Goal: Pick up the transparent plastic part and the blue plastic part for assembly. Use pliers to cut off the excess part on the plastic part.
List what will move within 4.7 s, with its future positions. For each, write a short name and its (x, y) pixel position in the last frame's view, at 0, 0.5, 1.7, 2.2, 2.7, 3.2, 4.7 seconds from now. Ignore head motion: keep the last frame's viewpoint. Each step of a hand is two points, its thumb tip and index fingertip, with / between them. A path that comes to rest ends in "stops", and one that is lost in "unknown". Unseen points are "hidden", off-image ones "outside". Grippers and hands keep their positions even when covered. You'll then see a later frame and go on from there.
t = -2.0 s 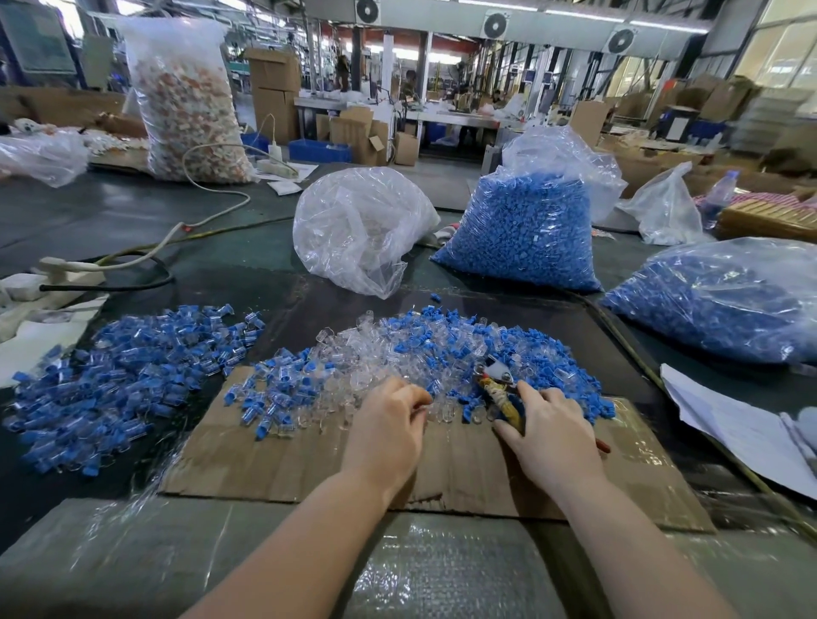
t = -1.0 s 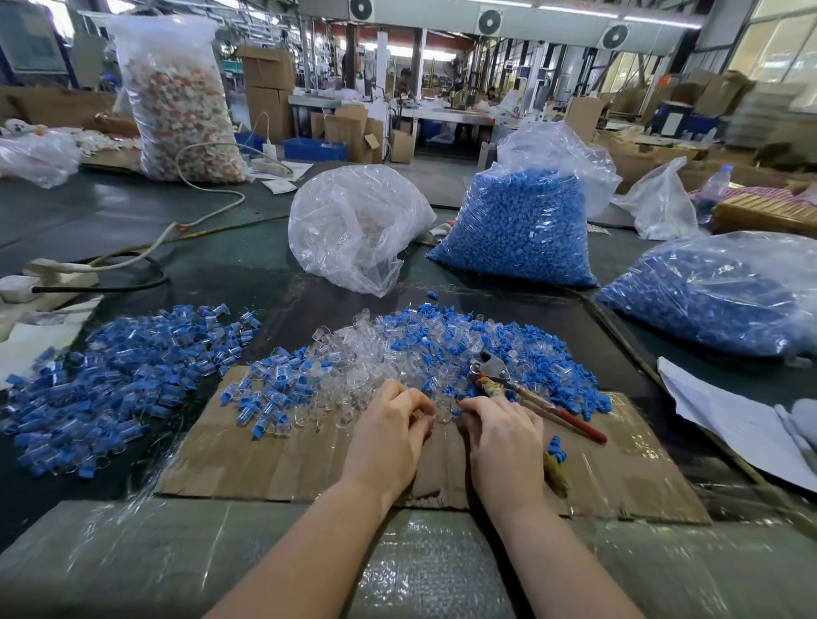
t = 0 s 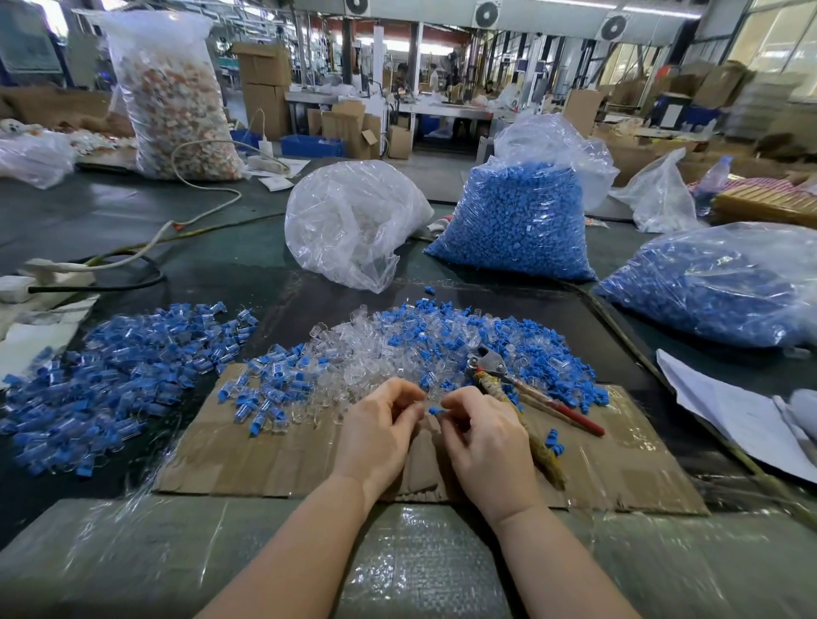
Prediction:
pliers with red and yellow handles: (521, 398) (521, 398) (505, 393) (485, 373) (451, 408) (446, 404) (501, 391)
transparent plastic part: (420, 406) (426, 409) (419, 404) (397, 379) (399, 365) (402, 364) hidden
blue plastic part: (435, 411) (436, 416) (429, 410) (413, 380) (405, 365) (407, 365) hidden
left hand: (423, 404)/(430, 402) (429, 407)/(439, 404) (425, 405)/(433, 403) (413, 380)/(416, 375) (396, 364)/(400, 359) (395, 363)/(399, 359) (416, 387)/(420, 372)
right hand: (441, 418)/(443, 413) (428, 420)/(434, 413) (499, 404)/(527, 380) (477, 379)/(491, 391) (459, 451)/(450, 436) (458, 447)/(445, 435) (484, 396)/(520, 360)

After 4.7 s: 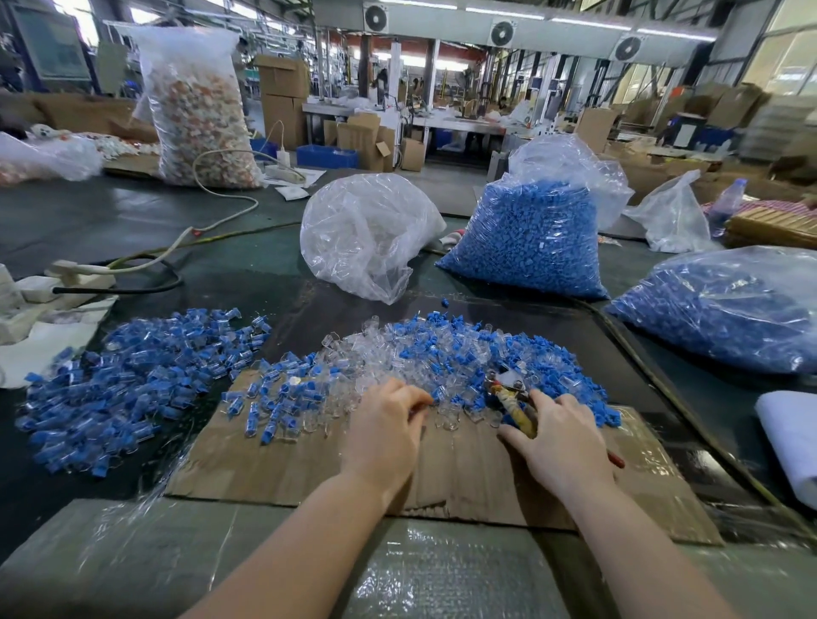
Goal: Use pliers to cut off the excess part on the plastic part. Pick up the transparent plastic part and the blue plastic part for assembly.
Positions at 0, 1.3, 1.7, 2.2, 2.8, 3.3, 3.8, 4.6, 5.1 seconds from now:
pliers with red and yellow handles: (517, 411) (560, 429) (560, 429) (560, 429) (560, 429) (560, 429) (560, 429) (523, 412) (477, 416)
transparent plastic part: hidden (438, 417) (438, 416) (442, 421) (439, 426) (431, 422) (435, 424) (427, 412) (417, 380)
blue plastic part: hidden hidden (465, 413) (456, 416) (446, 429) (439, 426) (441, 428) (435, 416) (426, 380)
left hand: (427, 401)/(431, 386) (445, 415)/(446, 382) (438, 415)/(448, 402) (442, 418)/(447, 413) (438, 424)/(449, 418) (430, 420)/(445, 416) (435, 424)/(446, 419) (427, 415)/(434, 410) (419, 382)/(419, 377)
right hand: (494, 413)/(532, 377) (479, 411)/(475, 409) (473, 420)/(476, 422) (465, 423)/(463, 425) (445, 437)/(451, 434) (437, 440)/(438, 421) (437, 439)/(437, 423) (516, 418)/(543, 410) (466, 426)/(473, 440)

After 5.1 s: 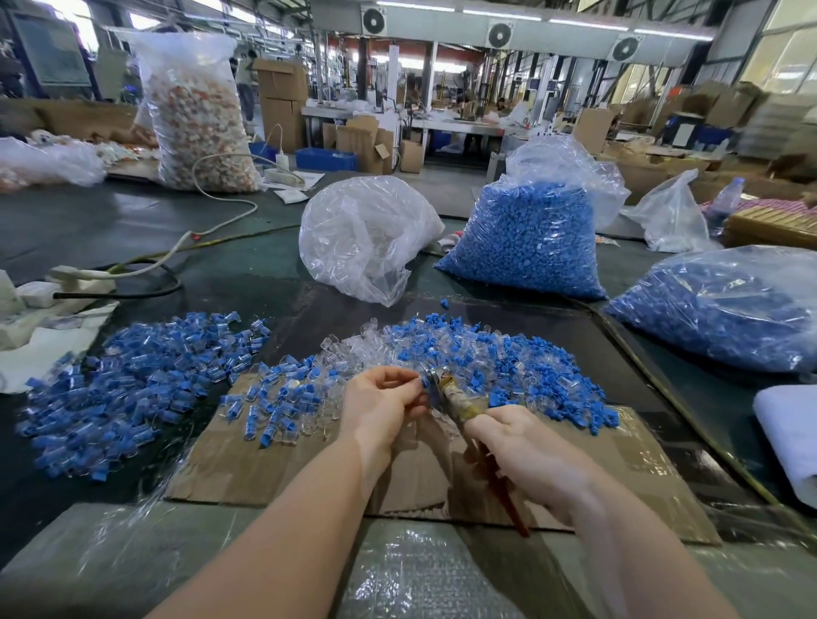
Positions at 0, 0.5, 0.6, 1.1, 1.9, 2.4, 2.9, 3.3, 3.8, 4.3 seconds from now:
pliers with red and yellow handles: (466, 417) (461, 423) (462, 423) (459, 427) (516, 413) (516, 411) (538, 425) stops
blue plastic part: hidden hidden hidden hidden hidden hidden hidden (457, 421) (451, 423) (442, 428)
left hand: (417, 384)/(417, 379) (410, 385)/(409, 379) (410, 385)/(409, 379) (409, 386)/(410, 379) (338, 372)/(344, 359) (460, 422)/(473, 391) (451, 424)/(453, 414) (437, 417)/(445, 409) (436, 419)/(444, 411) (430, 422)/(440, 419)
right hand: (463, 427)/(470, 441) (470, 462)/(464, 455) (469, 456)/(468, 452) (449, 438)/(458, 454) (503, 418)/(527, 391) (499, 415)/(525, 381) (479, 411)/(475, 410) (466, 426)/(456, 418) (458, 428)/(457, 430) (443, 433)/(455, 448)

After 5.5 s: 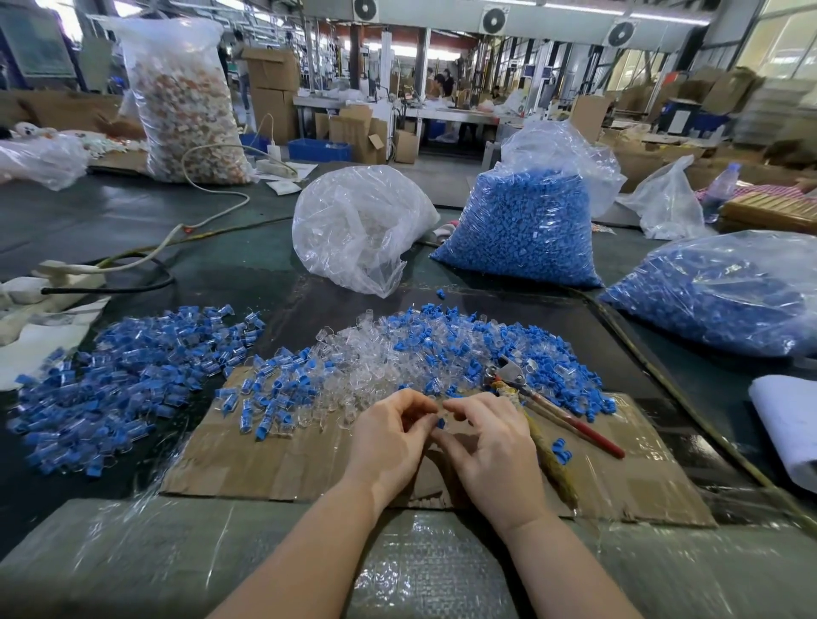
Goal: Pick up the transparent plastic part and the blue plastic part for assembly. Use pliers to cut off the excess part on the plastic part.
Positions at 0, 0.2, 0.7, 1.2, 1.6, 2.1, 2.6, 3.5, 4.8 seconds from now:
pliers with red and yellow handles: (536, 412) (536, 412) (536, 412) (536, 412) (536, 412) (536, 412) (536, 412) (519, 399) (458, 413)
transparent plastic part: (434, 416) (432, 416) (433, 417) (434, 417) (435, 419) (433, 420) (435, 420) (432, 416) (410, 378)
blue plastic part: (440, 422) (441, 421) (440, 421) (440, 424) (441, 424) (441, 425) (442, 427) (438, 421) (416, 380)
left hand: (435, 415)/(445, 411) (434, 412)/(443, 411) (434, 414)/(444, 411) (434, 413)/(445, 411) (433, 414)/(447, 415) (437, 421)/(448, 412) (439, 423)/(450, 412) (435, 417)/(441, 410) (405, 375)/(403, 369)
right hand: (434, 432)/(443, 410) (459, 415)/(487, 381) (438, 431)/(432, 413) (439, 436)/(441, 428) (431, 431)/(436, 420) (432, 434)/(431, 411) (431, 435)/(436, 421) (505, 399)/(549, 378) (465, 449)/(465, 449)

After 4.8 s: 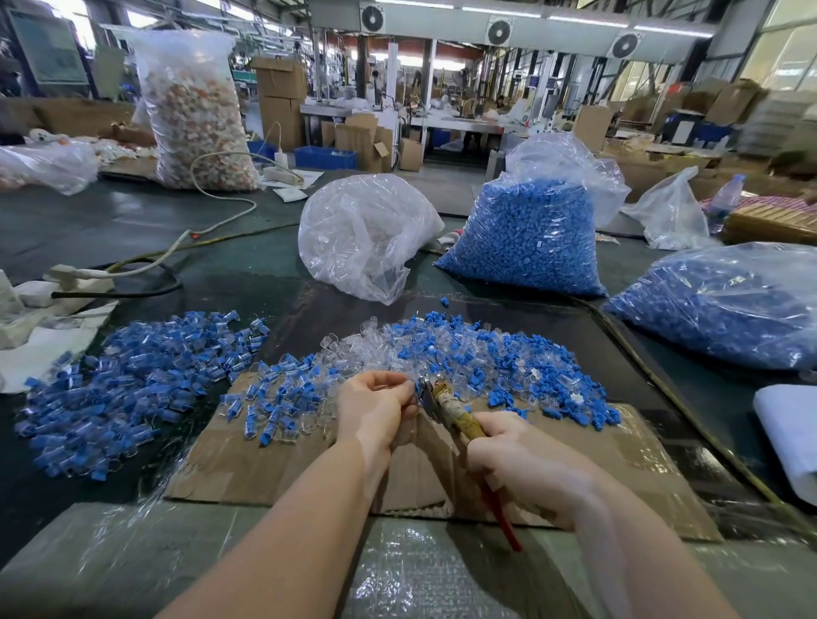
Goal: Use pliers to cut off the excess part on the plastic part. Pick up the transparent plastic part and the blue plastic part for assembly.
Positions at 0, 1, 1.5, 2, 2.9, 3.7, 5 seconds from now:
pliers with red and yellow handles: (463, 424) (457, 421) (486, 413) (509, 411) (543, 422) stops
blue plastic part: hidden hidden hidden hidden (456, 419) (446, 417) (440, 424)
left hand: (409, 383)/(408, 377) (404, 379)/(404, 374) (307, 362)/(315, 357) (404, 393)/(408, 383) (438, 413)/(445, 402) (422, 407)/(432, 408) (430, 416)/(443, 413)
right hand: (468, 459)/(468, 458) (433, 427)/(433, 445) (475, 416)/(497, 397) (496, 412)/(529, 380) (484, 423)/(469, 426) (454, 425)/(457, 430) (437, 433)/(437, 416)

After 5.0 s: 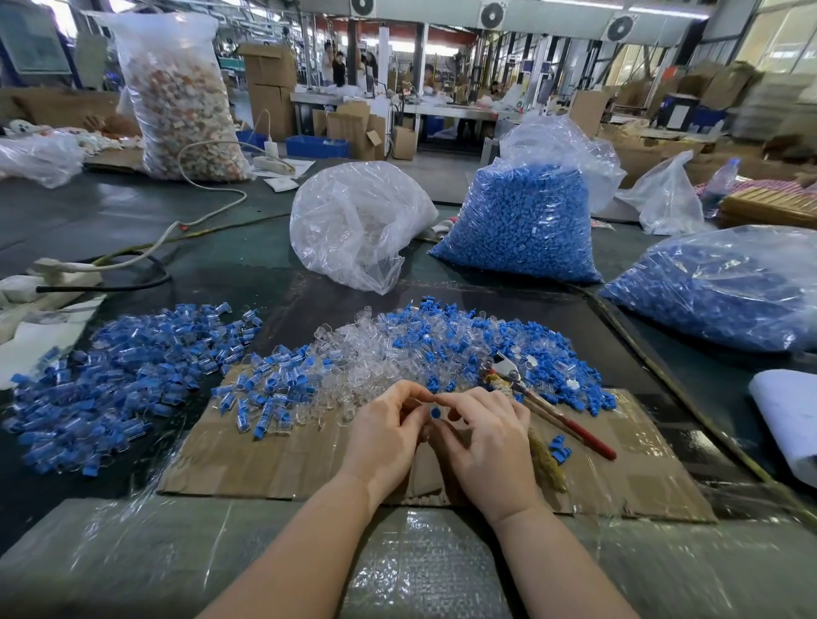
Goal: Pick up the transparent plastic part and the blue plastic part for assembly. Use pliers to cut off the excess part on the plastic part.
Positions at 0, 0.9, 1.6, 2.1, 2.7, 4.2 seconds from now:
pliers with red and yellow handles: (536, 407) (536, 407) (536, 407) (511, 397) (462, 406) (484, 398)
transparent plastic part: (426, 408) (428, 408) (428, 408) (424, 403) (409, 378) hidden
blue plastic part: (435, 412) (437, 412) (435, 412) (431, 404) (418, 378) hidden
left hand: (426, 404)/(439, 401) (429, 407)/(436, 402) (430, 408)/(435, 405) (423, 402)/(427, 396) (410, 377)/(412, 374) (309, 347)/(316, 342)
right hand: (432, 421)/(433, 404) (433, 424)/(435, 408) (431, 423)/(433, 404) (508, 408)/(540, 396) (455, 422)/(469, 432) (470, 425)/(477, 384)

